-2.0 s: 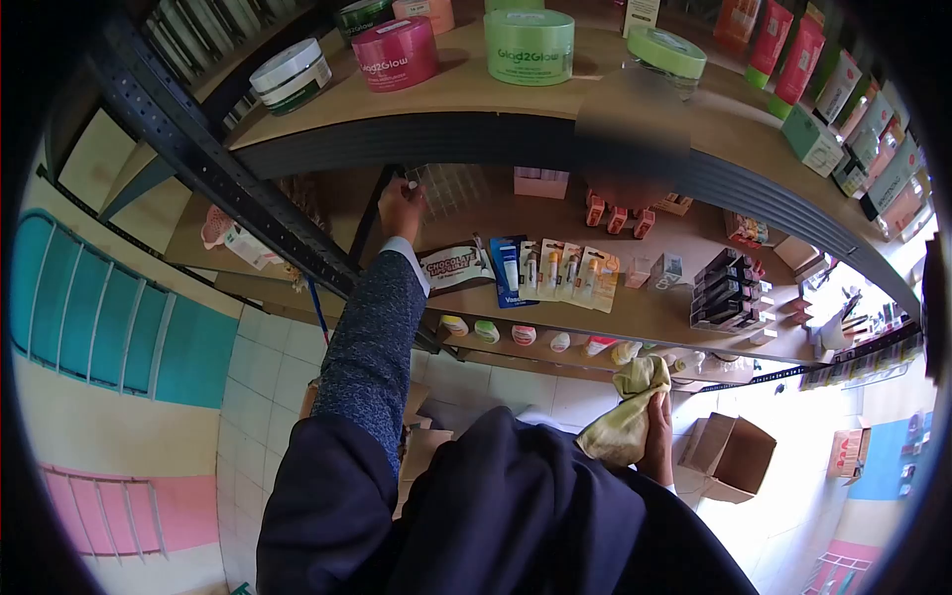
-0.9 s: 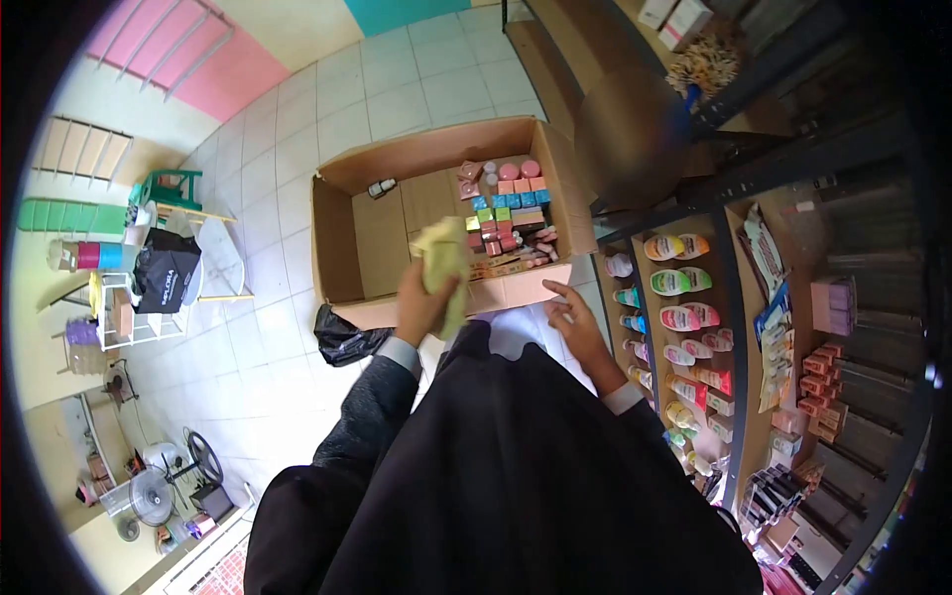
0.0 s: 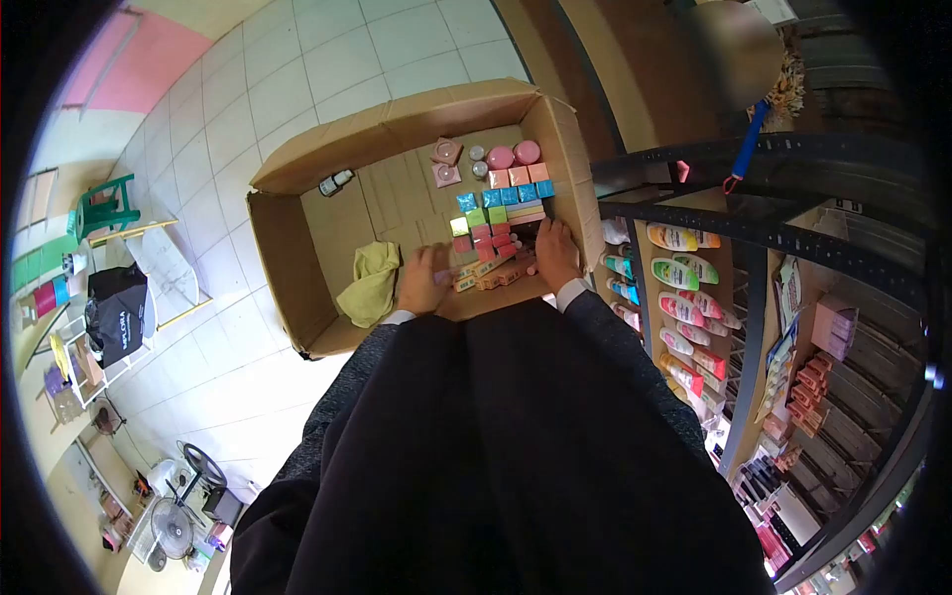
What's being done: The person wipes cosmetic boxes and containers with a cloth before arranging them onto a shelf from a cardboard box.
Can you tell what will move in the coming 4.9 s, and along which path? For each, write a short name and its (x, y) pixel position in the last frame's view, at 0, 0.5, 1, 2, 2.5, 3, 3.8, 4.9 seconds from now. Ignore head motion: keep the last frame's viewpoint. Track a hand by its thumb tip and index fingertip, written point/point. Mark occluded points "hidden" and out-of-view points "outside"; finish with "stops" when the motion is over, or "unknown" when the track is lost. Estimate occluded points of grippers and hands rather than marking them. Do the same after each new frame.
bunch of pink lip gloss tubes: hidden hidden hidden (539, 256) (619, 309) (667, 370) (720, 386) (729, 360)
pink-capped lip gloss tube: hidden hidden hidden hidden hidden (829, 352) (833, 233) (856, 271)
left hand: (450, 275)/(440, 242) (461, 291)/(455, 268) (459, 291)/(450, 271) (503, 273)/(512, 268) (622, 247)/(641, 242) (707, 317)/(711, 309) (741, 353)/(745, 330) (748, 316)/(753, 299)
right hand: (544, 240)/(548, 221) (531, 254)/(541, 231) (524, 266)/(527, 240) (542, 276)/(537, 247) (631, 331)/(657, 293) (843, 390)/(847, 386) (855, 243)/(861, 228) (798, 373)/(803, 358)

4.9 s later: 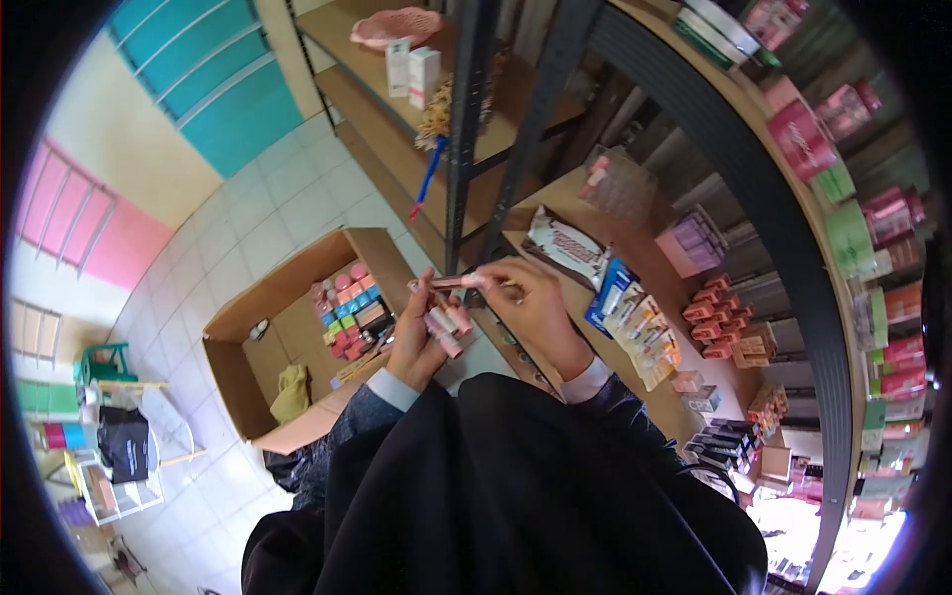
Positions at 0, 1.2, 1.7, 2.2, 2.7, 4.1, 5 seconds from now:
pink-capped lip gloss tube: (454, 283) (608, 169) hidden hidden hidden hidden hidden
pink-capped lip gloss tube: hidden hidden hidden (471, 286) (608, 186) hidden hidden
left hand: (421, 282)/(433, 270) (426, 288)/(442, 278) (423, 289)/(430, 274) (424, 277)/(433, 263) (406, 275)/(439, 261) (390, 299)/(402, 299) (392, 304)/(405, 303)
right hand: (489, 289)/(482, 274) (626, 154)/(618, 146) (610, 156)/(612, 150) (487, 288)/(487, 275) (617, 179)/(619, 171) (672, 176)/(682, 169) (653, 176)/(671, 179)

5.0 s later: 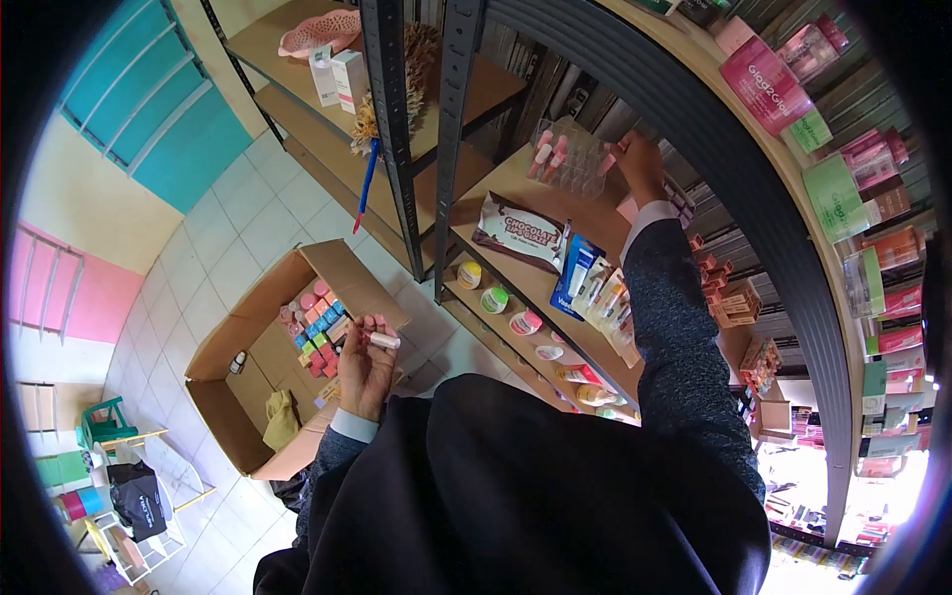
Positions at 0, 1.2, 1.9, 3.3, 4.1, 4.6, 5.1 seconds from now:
bunch of pink and white capped lip gloss tubes: hidden hidden hidden hidden hidden (327, 350) (290, 333)
pale-capped lip gloss tube: (379, 339) (412, 310) (571, 167) hidden hidden hidden hidden
left hand: (348, 324)/(360, 320) (379, 301)/(394, 295) (340, 325)/(361, 310) (333, 367)/(331, 350) (343, 363)/(345, 354) (314, 350)/(312, 339) (282, 331)/(288, 327)
right hand: (604, 144)/(624, 144) (428, 311)/(427, 296) (578, 155)/(579, 147) (381, 368)/(380, 355) (373, 364)/(372, 360) (341, 357)/(343, 351) (277, 352)/(290, 343)

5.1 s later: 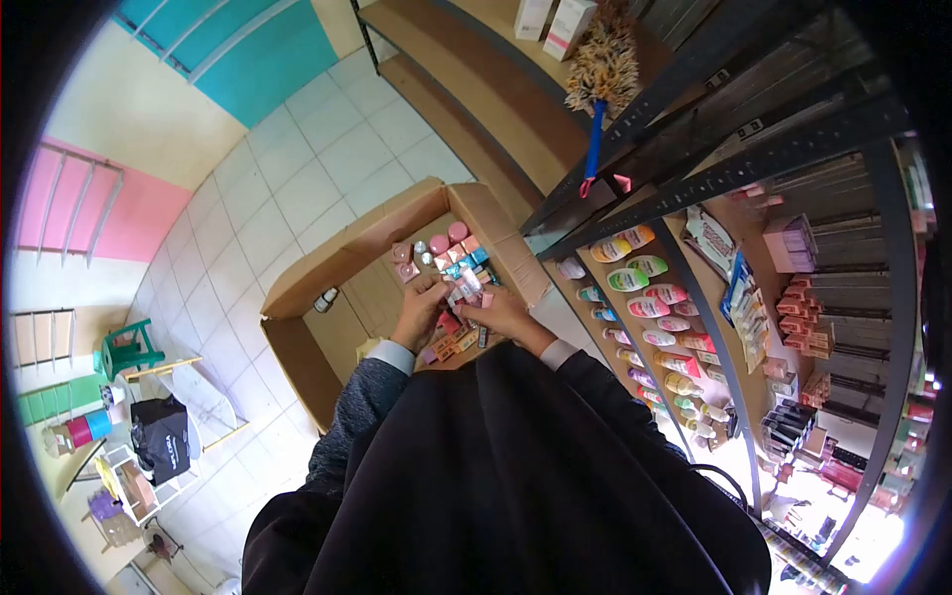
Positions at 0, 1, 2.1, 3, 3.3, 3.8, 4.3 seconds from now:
bunch of pink and white capped lip gloss tubes: (466, 289) (454, 308) (562, 336) (642, 322) (664, 314) (648, 330) (656, 326)
pink-capped lip gloss tube: hidden hidden (805, 231) (775, 197) hidden hidden hidden
red lip gloss tube with pink cap: hidden hidden (590, 307) (681, 286) (718, 285) (764, 198) hidden
left hand: (452, 284)/(458, 280) (456, 311)/(458, 306) (576, 335)/(565, 328) (667, 322)/(646, 312) (692, 311)/(668, 301) (651, 299)/(653, 310) (663, 297)/(662, 303)
right hand: (454, 311)/(460, 299) (502, 259)/(489, 277) (808, 233)/(816, 225) (776, 200)/(770, 189) (724, 287)/(720, 261) (772, 191)/(772, 180) (729, 252)/(724, 232)

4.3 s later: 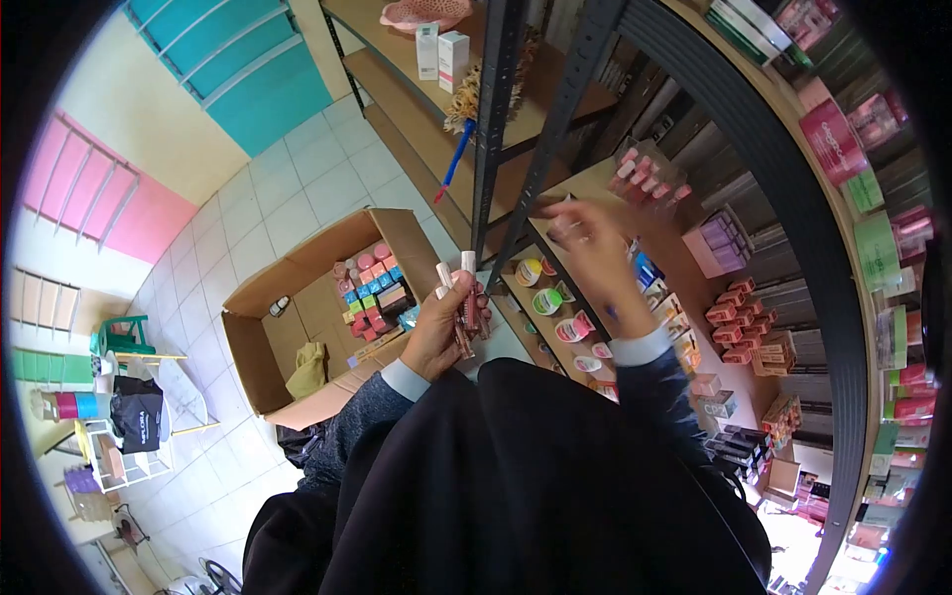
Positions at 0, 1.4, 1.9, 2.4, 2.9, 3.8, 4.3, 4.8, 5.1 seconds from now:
bunch of pink and white capped lip gloss tubes: (463, 302) (465, 305) (472, 315) (469, 314) (495, 318) hidden hidden hidden hidden
light pink lip gloss tube: hidden (475, 296) (637, 224) (680, 207) stops
white-capped red lip gloss tube: hidden hidden (477, 299) (470, 299) (508, 302) (641, 144) (635, 147) (628, 150) (628, 150)
white-capped brown lip gloss tube: hidden hidden hidden hidden (485, 332) (463, 327) (455, 305) (553, 236) (658, 145)
left hand: (460, 271)/(476, 283) (465, 279)/(482, 265) (485, 292)/(497, 281) (471, 286)/(488, 278) (516, 304)/(532, 286) (457, 295)/(465, 292) (408, 269)/(458, 265) (462, 255)/(515, 262) (433, 276)/(476, 287)
right hand: (554, 227)/(553, 209) (539, 235)/(541, 224) (645, 220)/(646, 207) (685, 203)/(685, 190) (520, 276)/(510, 261) (644, 131)/(654, 128) (609, 133)/(614, 129) (572, 228)/(565, 213) (680, 138)/(680, 125)

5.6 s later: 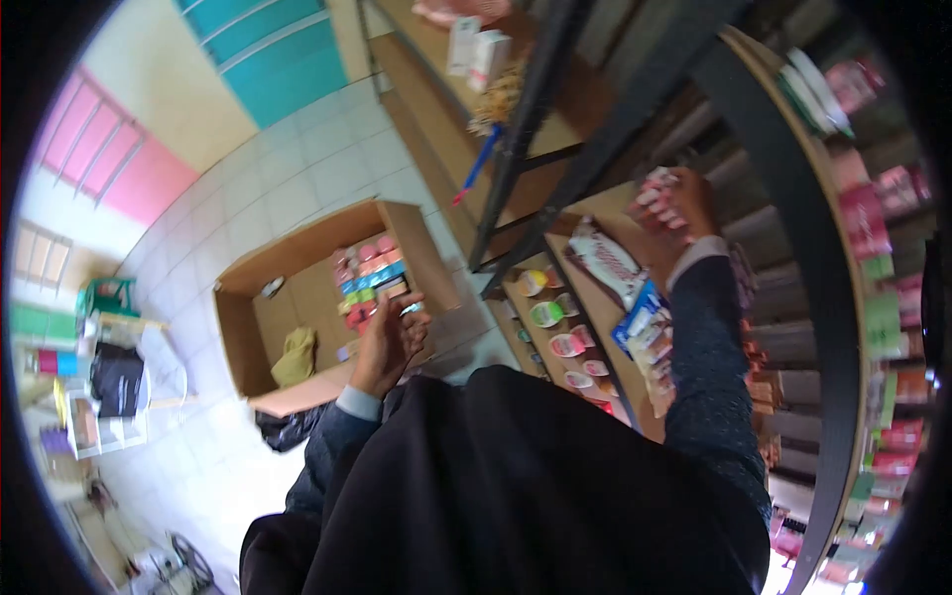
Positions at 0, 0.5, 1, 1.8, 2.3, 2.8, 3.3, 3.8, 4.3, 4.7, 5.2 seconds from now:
yellow cloth: (295, 357) (295, 357) (295, 357) (295, 357) (296, 354) (254, 290) (287, 282) (318, 333) (322, 331) (321, 318) (280, 265)
pink box with round window: hidden (336, 258) (336, 258) (304, 271) (256, 299) (271, 284) (274, 287) (302, 281) hidden hidden hidden
left hand: (382, 294)/(419, 298) (258, 328)/(280, 323) (301, 297)/(301, 298) (314, 280)/(306, 276) (251, 300)/(259, 296) (262, 297)/(275, 285) (264, 293)/(280, 284) (291, 271)/(303, 273) (336, 272)/(324, 267) (335, 274)/(322, 265) (288, 290)/(279, 272)
right hand: (669, 181)/(669, 174) (502, 242)/(499, 240) (345, 314)/(347, 311) (320, 338)/(321, 337) (308, 354)/(304, 341) (266, 301)/(264, 286) (290, 281)/(289, 261) (326, 316)/(331, 314) (328, 323)/(334, 319) (332, 314)/(332, 308) (285, 278)/(284, 268)

